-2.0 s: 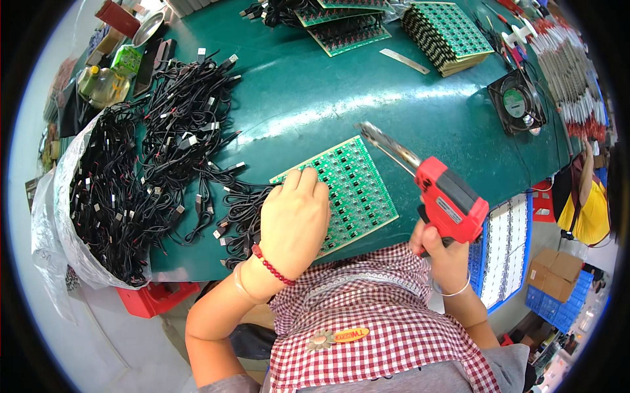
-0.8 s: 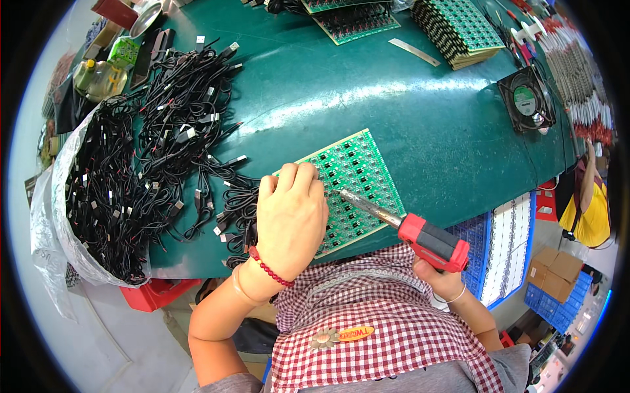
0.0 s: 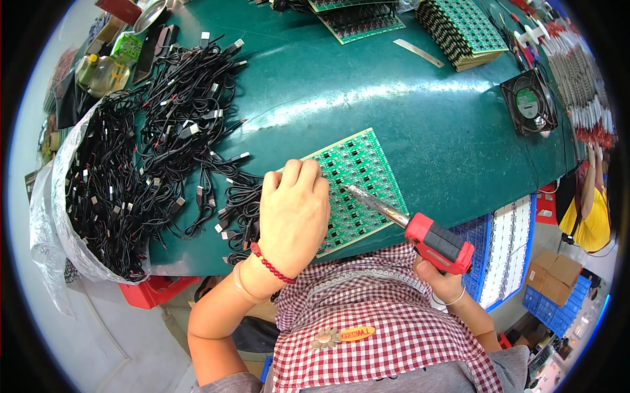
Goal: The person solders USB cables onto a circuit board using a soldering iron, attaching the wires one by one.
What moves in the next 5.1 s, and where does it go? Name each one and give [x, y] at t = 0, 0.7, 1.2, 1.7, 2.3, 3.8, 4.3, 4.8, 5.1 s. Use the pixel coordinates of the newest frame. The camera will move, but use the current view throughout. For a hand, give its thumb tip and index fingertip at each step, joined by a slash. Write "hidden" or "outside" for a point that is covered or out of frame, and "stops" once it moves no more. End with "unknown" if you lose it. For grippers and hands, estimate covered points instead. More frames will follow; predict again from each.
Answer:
red soldering gun: [431, 239] [431, 238] [429, 242] [427, 245] [428, 245] [424, 248] [444, 239] [448, 234] [467, 219]
right hand: [412, 271]/[414, 250] [413, 271]/[415, 250] [413, 272]/[415, 255] [410, 273]/[412, 256] [411, 272]/[414, 257] [407, 276]/[409, 258] [423, 265]/[424, 264] [427, 262]/[429, 242] [446, 246]/[443, 221]

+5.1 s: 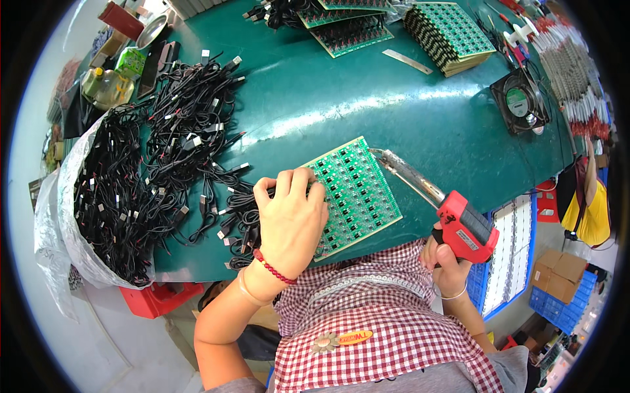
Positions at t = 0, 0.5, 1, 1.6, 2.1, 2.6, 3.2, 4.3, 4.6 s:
red soldering gun: [460, 220] [469, 208] [449, 198] [384, 183] [359, 187] [364, 198] [355, 197] [357, 172] [354, 174]
left hand: [317, 203]/[316, 195] [318, 203]/[313, 185] [181, 126]/[179, 106] [277, 226]/[276, 199] [269, 257]/[268, 243] [265, 252]/[279, 238] [311, 293]/[332, 287] [320, 228]/[316, 222] [328, 235]/[321, 232]
right hand: [440, 247]/[436, 223] [450, 234]/[444, 211] [431, 224]/[429, 214] [358, 239]/[359, 200] [337, 242]/[341, 221] [341, 248]/[346, 220] [338, 243]/[348, 211] [340, 223]/[361, 175] [340, 215]/[350, 182]

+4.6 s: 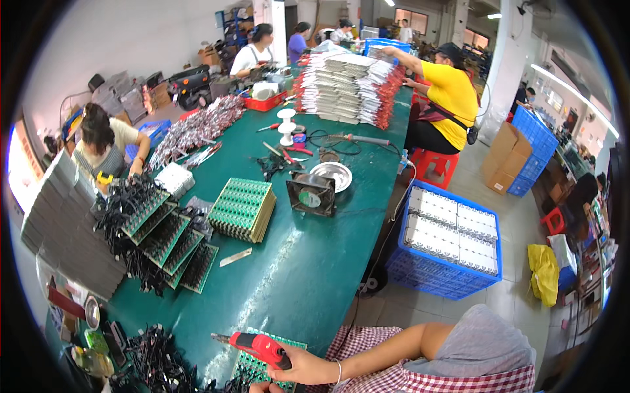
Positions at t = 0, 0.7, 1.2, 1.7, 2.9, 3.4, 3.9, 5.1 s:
red soldering gun: [257, 348] [261, 348] [271, 339] [269, 337] [263, 352] stops
right hand: [269, 372]/[261, 352] [277, 374]/[268, 353] [283, 371]/[279, 357] [281, 371]/[278, 363] [280, 380]/[272, 362] [280, 379]/[270, 359] stops

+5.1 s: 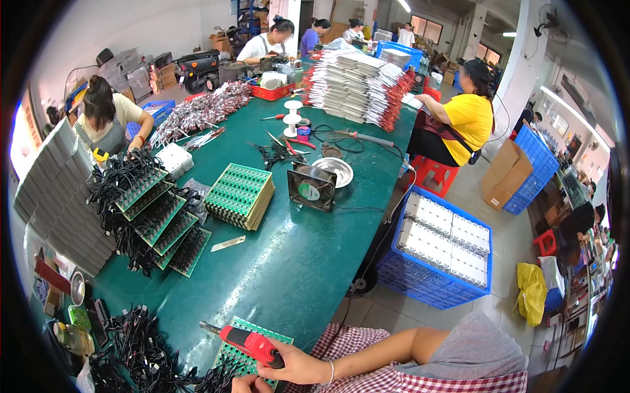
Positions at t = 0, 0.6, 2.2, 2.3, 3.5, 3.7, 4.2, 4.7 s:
red soldering gun: [249, 344] [249, 343] [251, 344] [250, 344] [261, 339] stops
right hand: [260, 372]/[252, 347] [261, 373]/[258, 355] [263, 370]/[259, 346] [263, 370]/[259, 347] [271, 370]/[269, 357] stops

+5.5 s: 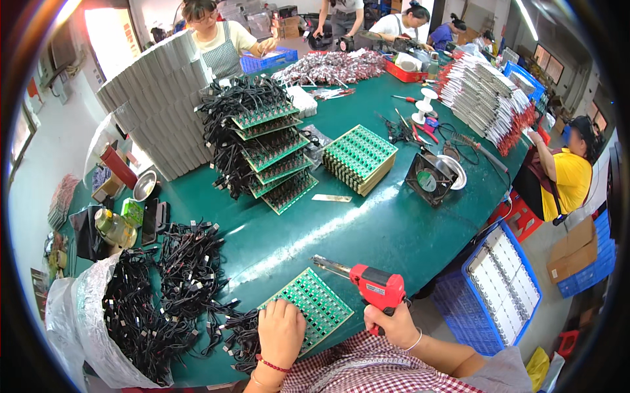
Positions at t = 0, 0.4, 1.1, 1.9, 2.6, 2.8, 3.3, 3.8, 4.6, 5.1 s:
red soldering gun: [374, 284] [401, 293] [390, 314] [390, 323] [395, 319] [395, 320] [393, 324] [393, 326] [397, 328] [402, 318]
right hand: [366, 309]/[367, 312] [397, 314]/[396, 322] [387, 335]/[384, 328] [386, 346]/[382, 336] [387, 341]/[389, 336] [387, 343]/[389, 337] [386, 345]/[393, 345] [385, 347]/[394, 346] [388, 353]/[388, 344] [391, 344]/[390, 337]

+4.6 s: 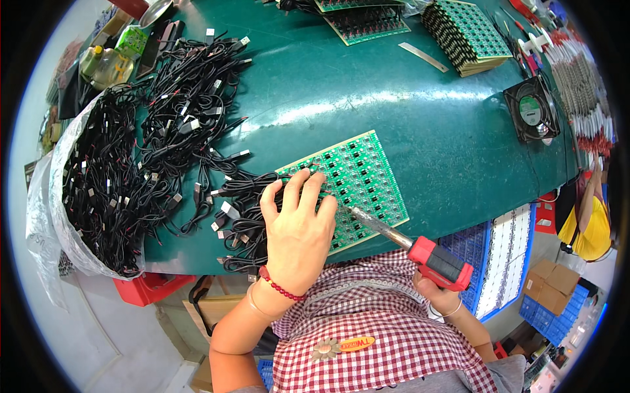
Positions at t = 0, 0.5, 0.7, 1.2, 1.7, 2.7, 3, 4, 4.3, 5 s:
red soldering gun: [433, 259] [445, 251] [462, 241] [496, 222] [501, 220] [412, 208] [415, 211] [406, 201] [394, 207] [436, 255]
black USB cable: hidden hidden hidden hidden [125, 106] [362, 253] [363, 253] [345, 264] [342, 259] [331, 209]
left hand: [324, 211]/[324, 208] [322, 211]/[323, 207] [327, 210]/[328, 205] [239, 126]/[248, 112] [111, 76]/[123, 78] [360, 260]/[346, 266] [359, 261]/[346, 267] [360, 260]/[352, 262] [353, 251]/[349, 251] [328, 215]/[326, 214]
right hand: [412, 286]/[415, 273] [422, 277]/[422, 267] [441, 265]/[440, 242] [479, 244]/[472, 218] [486, 239]/[477, 214] [375, 254]/[385, 230] [377, 252]/[384, 236] [375, 258]/[382, 226] [369, 256]/[373, 243] [421, 283]/[422, 264]

